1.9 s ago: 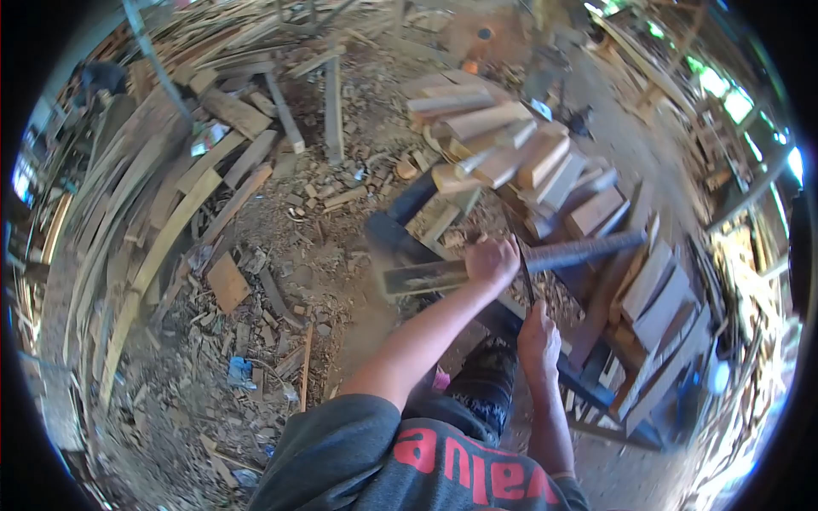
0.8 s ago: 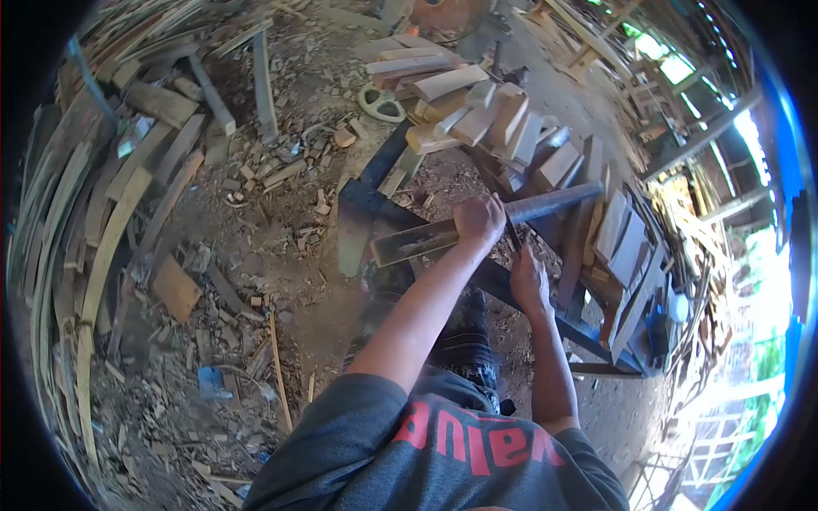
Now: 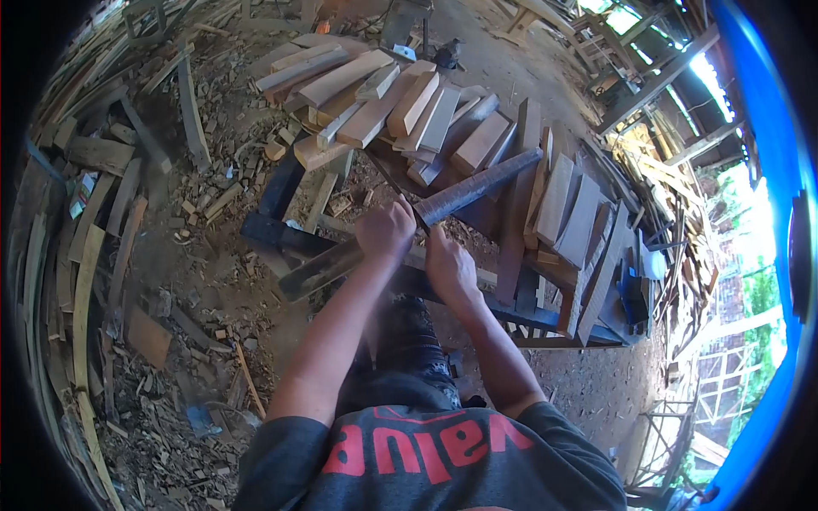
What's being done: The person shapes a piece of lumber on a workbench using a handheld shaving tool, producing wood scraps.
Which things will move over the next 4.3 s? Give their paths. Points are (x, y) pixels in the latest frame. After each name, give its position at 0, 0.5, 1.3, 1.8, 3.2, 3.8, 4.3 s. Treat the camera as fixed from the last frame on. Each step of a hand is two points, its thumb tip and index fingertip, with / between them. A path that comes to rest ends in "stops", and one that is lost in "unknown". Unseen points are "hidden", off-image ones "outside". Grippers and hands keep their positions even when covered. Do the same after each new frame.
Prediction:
long dark wooden stick: (421, 215) (421, 215) (419, 216) (418, 215) (414, 217) (429, 210) (439, 200)
right hand: (436, 247)/(440, 247) (439, 250)/(442, 249) (439, 251)/(442, 248) (443, 256)/(447, 256) (453, 256)/(457, 255) (444, 253)/(446, 249) (439, 251)/(443, 247)

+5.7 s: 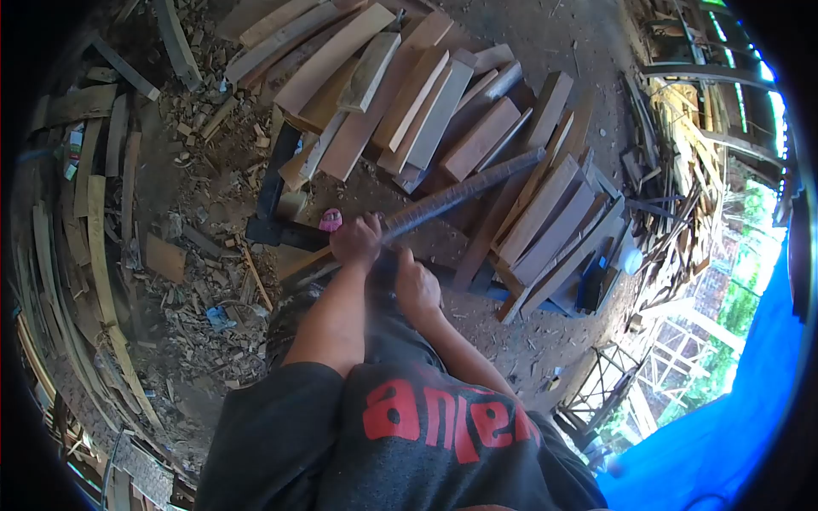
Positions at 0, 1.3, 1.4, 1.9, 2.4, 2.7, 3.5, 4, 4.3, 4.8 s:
thin-bladed hand saw: (390, 243) (388, 230) (387, 230) (396, 250) (400, 255) (390, 233) (389, 228) (394, 245) (384, 224) (391, 236)
right hand: (408, 271)/(409, 266) (402, 265)/(405, 256) (399, 258)/(401, 249) (411, 277)/(414, 272) (414, 285)/(416, 279) (403, 267)/(407, 261) (402, 261)/(405, 256) (406, 275)/(410, 265) (395, 252)/(399, 242) (405, 266)/(408, 259)

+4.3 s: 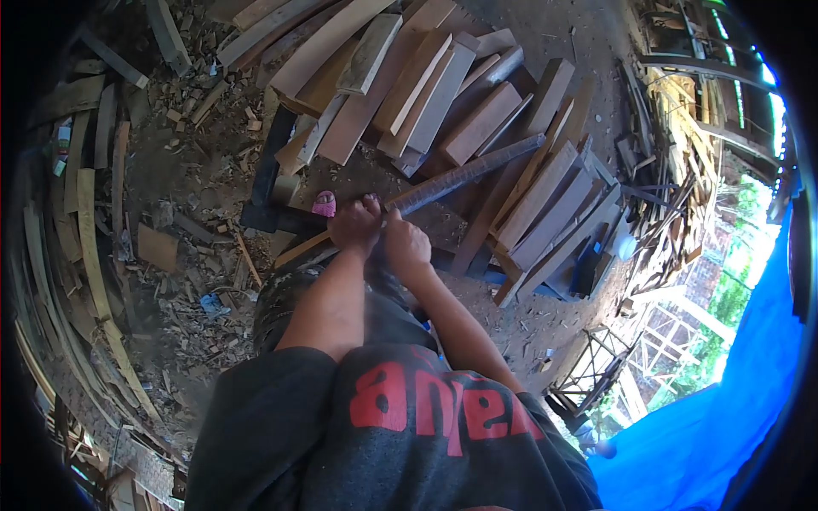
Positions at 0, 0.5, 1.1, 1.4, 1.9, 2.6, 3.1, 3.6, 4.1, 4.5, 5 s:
thin-bladed hand saw: (383, 208) (391, 221) (393, 231) (394, 232) (396, 231) (393, 225) (397, 232) (392, 223) (384, 209) (382, 207) (388, 219)
right hand: (395, 236)/(399, 227) (406, 251)/(408, 244) (413, 267)/(416, 264) (413, 269)/(416, 259) (409, 263)/(415, 258) (407, 258)/(414, 252) (415, 271)/(418, 263) (409, 260)/(414, 253) (400, 243)/(404, 239) (400, 245)/(405, 242) (412, 265)/(416, 260)

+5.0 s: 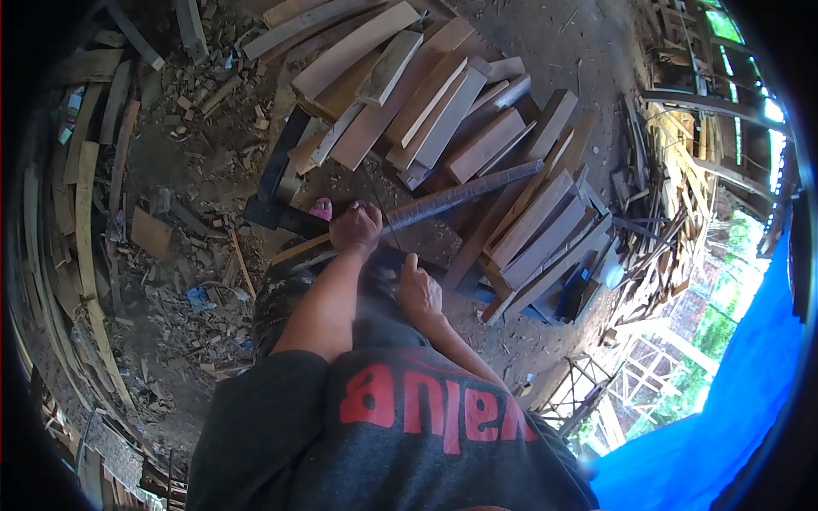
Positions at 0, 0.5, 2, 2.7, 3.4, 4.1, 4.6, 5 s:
thin-bladed hand saw: (390, 227) (381, 240) (378, 223) (377, 224) (377, 217) (375, 210) (377, 219) (377, 217)
left hand: (369, 206)/(363, 218) (356, 198)/(346, 214) (359, 192)/(346, 209) stops
right hand: (409, 274)/(413, 269) (396, 271)/(399, 267) (383, 255)/(385, 251) (385, 253)/(386, 249) (382, 247)/(384, 241) (380, 235)/(382, 231) (383, 244)/(385, 239) (384, 242)/(385, 236)

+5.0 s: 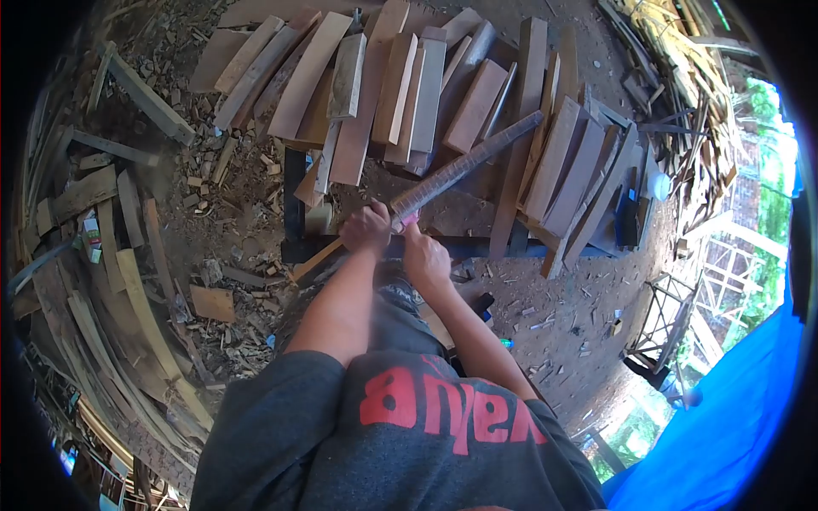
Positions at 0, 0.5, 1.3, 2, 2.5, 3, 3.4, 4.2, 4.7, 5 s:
right hand: (412, 238)/(412, 232) (416, 246)/(416, 243) (415, 244)/(417, 240) (418, 250)/(419, 246) (407, 231)/(409, 228) (417, 244)/(417, 236) (420, 253)/(419, 245) (423, 255)/(423, 248) (424, 257)/(424, 249) (413, 238)/(413, 232)

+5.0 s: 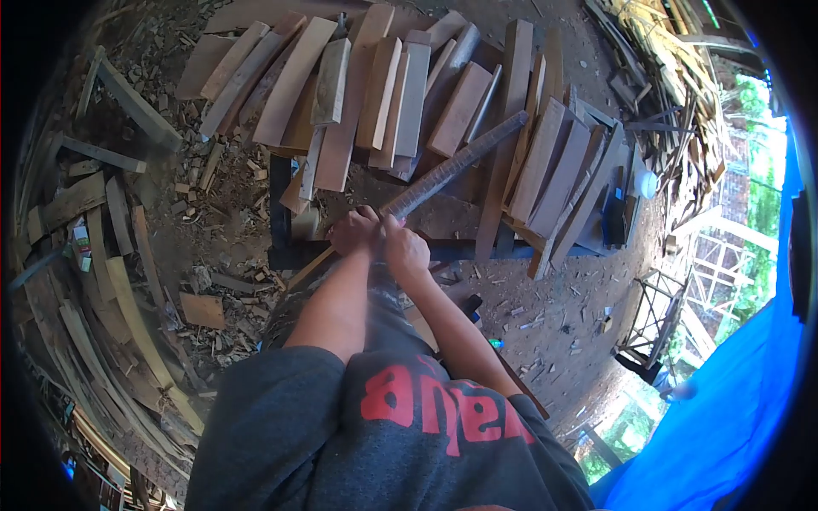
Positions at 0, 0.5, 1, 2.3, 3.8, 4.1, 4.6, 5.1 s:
thin-bladed hand saw: (381, 217) (384, 220) (387, 224) (391, 233) (394, 239) (401, 246) (396, 241) (389, 229)
right hand: (398, 242)/(398, 236) (402, 246)/(401, 237) (405, 251)/(404, 243) (412, 263)/(411, 256) (418, 272)/(417, 264) (420, 277)/(420, 270) (415, 271)/(415, 266) (409, 261)/(410, 254)

